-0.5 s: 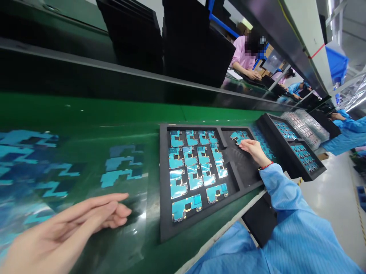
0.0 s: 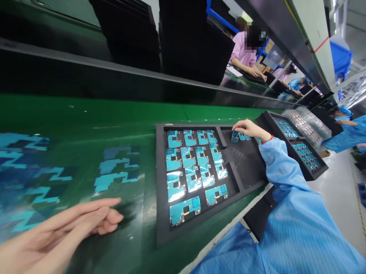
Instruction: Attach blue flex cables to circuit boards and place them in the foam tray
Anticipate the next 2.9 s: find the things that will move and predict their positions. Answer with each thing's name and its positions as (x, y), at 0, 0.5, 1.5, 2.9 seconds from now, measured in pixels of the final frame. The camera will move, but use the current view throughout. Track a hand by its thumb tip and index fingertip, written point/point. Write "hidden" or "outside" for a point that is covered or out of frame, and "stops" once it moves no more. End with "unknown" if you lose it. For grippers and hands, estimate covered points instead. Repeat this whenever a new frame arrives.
blue-covered circuit board: (235, 137) (241, 136) (222, 142) hidden
blue flex film piece: (114, 181) (114, 181) (86, 186) (86, 191)
right hand: (236, 130)/(235, 130) (236, 142)/(233, 136) (111, 178)/(104, 176) (25, 122)/(52, 129)

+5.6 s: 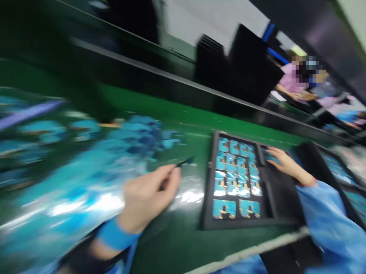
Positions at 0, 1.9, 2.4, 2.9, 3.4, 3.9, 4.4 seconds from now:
circuit board with metal shields: hidden hidden hidden (109, 88) (109, 88) (130, 93) (176, 171)
blue flex film piece: hidden hidden hidden (179, 165) (124, 150) (107, 133) (166, 138)
right hand: (268, 159)/(262, 151) (283, 182)/(286, 180) (286, 178)/(286, 175) unknown

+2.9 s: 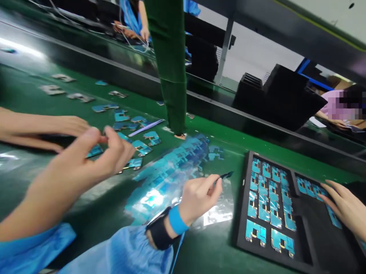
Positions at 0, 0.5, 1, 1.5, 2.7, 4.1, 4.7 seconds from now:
circuit board with metal shields: (190, 116) (190, 116) (200, 119) (234, 180) (241, 182) (241, 186) (241, 186)
blue flex film piece: (225, 176) (196, 157) (188, 144) (220, 153) (241, 193) stops
left hand: (220, 180)/(221, 183) (197, 158)/(199, 168) (193, 155)/(187, 154) (230, 181)/(214, 163) (234, 189)/(237, 182) (237, 200)/(238, 184) (238, 199)/(237, 185)

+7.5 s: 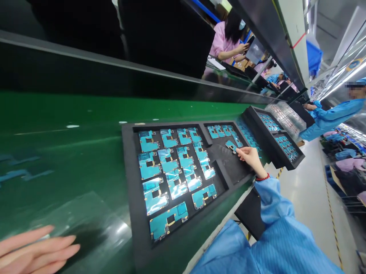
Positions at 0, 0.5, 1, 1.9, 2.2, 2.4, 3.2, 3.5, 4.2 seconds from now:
blue flex film piece: (8, 180) (8, 180) (8, 180) (8, 180) (8, 180) (23, 201) outside outside outside
right hand: (235, 149)/(237, 153) (236, 138)/(236, 138) (233, 151)/(233, 144) (6, 199)/outside (11, 187)/(7, 176) (25, 214)/(1, 193) unknown

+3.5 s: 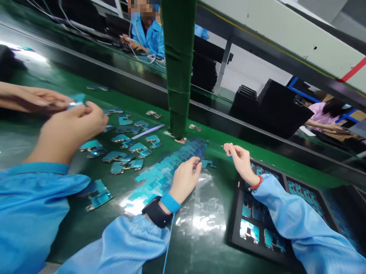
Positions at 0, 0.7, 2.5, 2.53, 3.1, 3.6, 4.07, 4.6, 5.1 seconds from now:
circuit board with metal shields: (195, 128) (195, 128) (237, 186) (238, 187) (235, 177) (237, 168) (237, 165) stops
blue flex film piece: (200, 162) (210, 160) (224, 175) (225, 175) (242, 183) (232, 195) stops
right hand: (230, 147)/(223, 153) (221, 152)/(219, 154) (224, 194)/(225, 177) (225, 194)/(226, 177) (254, 188)/(253, 191) (243, 189)/(245, 191) stops

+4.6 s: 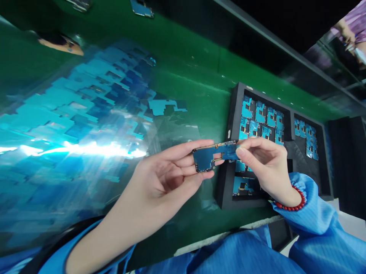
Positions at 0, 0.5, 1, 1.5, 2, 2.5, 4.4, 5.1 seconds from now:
circuit board with metal shields: (215, 155) (213, 155) (213, 155) (213, 154) (212, 154) (213, 153) (308, 155) (307, 150)
blue flex film piece: (214, 156) (213, 156) (213, 156) (213, 155) (212, 155) (212, 154) (308, 154) (307, 150)
right hand: (236, 151)/(239, 153) (234, 151)/(239, 153) (235, 150)/(239, 152) (234, 149)/(237, 151) (233, 151)/(237, 152) (233, 151)/(237, 152) (308, 147)/(303, 143) (298, 127)/(297, 114)

